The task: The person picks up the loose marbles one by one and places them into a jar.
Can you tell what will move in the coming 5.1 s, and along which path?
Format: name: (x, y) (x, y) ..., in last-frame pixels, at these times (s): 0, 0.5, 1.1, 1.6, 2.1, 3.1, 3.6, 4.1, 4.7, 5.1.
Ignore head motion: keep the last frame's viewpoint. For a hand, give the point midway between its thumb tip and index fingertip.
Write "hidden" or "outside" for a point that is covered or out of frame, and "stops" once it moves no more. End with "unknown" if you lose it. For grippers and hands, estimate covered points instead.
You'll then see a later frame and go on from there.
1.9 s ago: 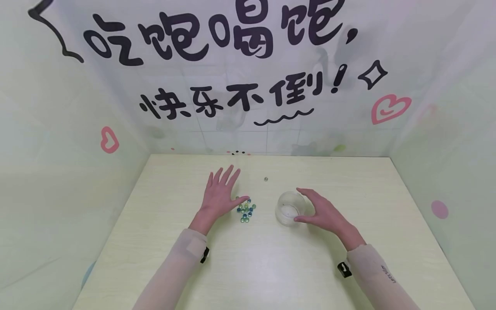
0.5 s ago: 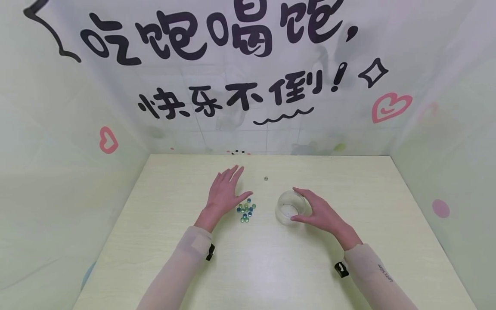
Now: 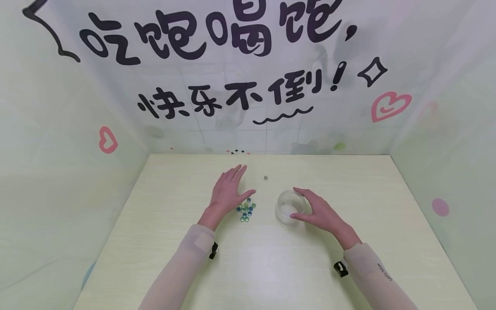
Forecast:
left hand: (243, 178) (247, 177) (250, 177) (254, 177) (257, 177) stops

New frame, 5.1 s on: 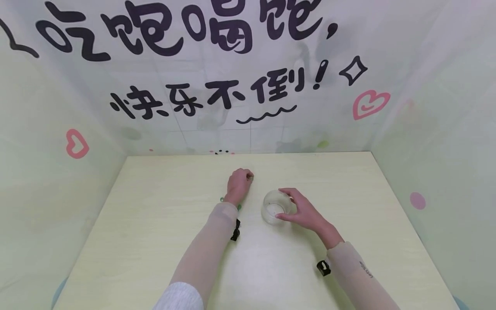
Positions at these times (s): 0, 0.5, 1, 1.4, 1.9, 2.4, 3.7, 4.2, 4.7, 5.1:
clear greenish glass marble: (250, 177) (249, 177) (249, 175) (250, 174) (252, 173) (253, 175) (259, 185) (265, 191) (270, 197) (272, 201)
left hand: (246, 178) (243, 178) (243, 176) (244, 174) (246, 172) (247, 174) (253, 185) (258, 191) (264, 197) (266, 199)

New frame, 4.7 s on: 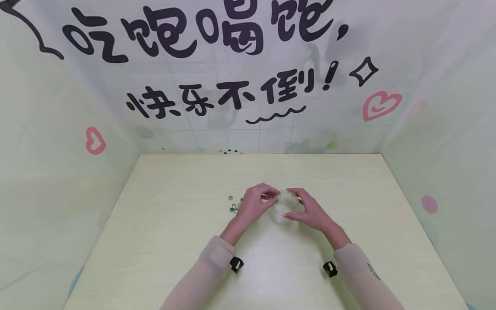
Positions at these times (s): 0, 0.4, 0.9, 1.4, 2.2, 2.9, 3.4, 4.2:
left hand: (272, 196) (274, 198) (272, 198) (267, 196) (250, 190) (234, 189) (227, 191) (224, 195)

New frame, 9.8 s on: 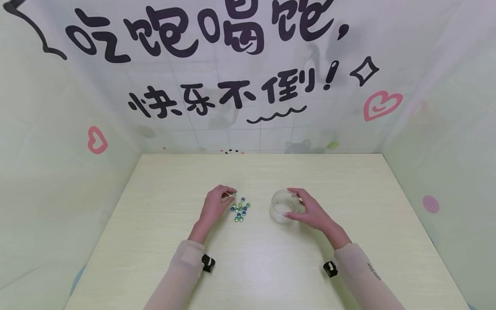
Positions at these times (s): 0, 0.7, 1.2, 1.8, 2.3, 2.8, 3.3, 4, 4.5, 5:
green glass marble: (234, 195) (239, 196) (243, 197) (247, 197) (252, 197) (259, 196) (265, 196) (274, 200) (277, 201) hidden
left hand: (229, 195) (233, 196) (236, 197) (241, 197) (246, 197) (252, 196) (259, 196) (267, 199) (270, 201) (272, 202)

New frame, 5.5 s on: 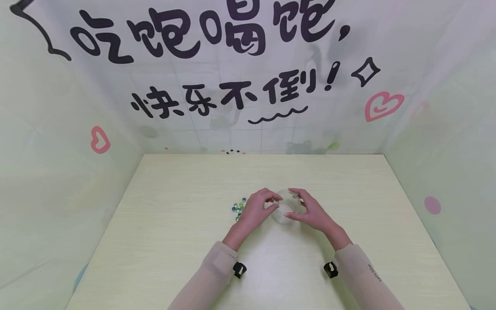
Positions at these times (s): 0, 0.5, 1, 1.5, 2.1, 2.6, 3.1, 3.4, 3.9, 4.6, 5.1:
left hand: (273, 202) (272, 202) (269, 201) (264, 200) (258, 199) (252, 199) (246, 199) (242, 198) (236, 198) (230, 202) (228, 204)

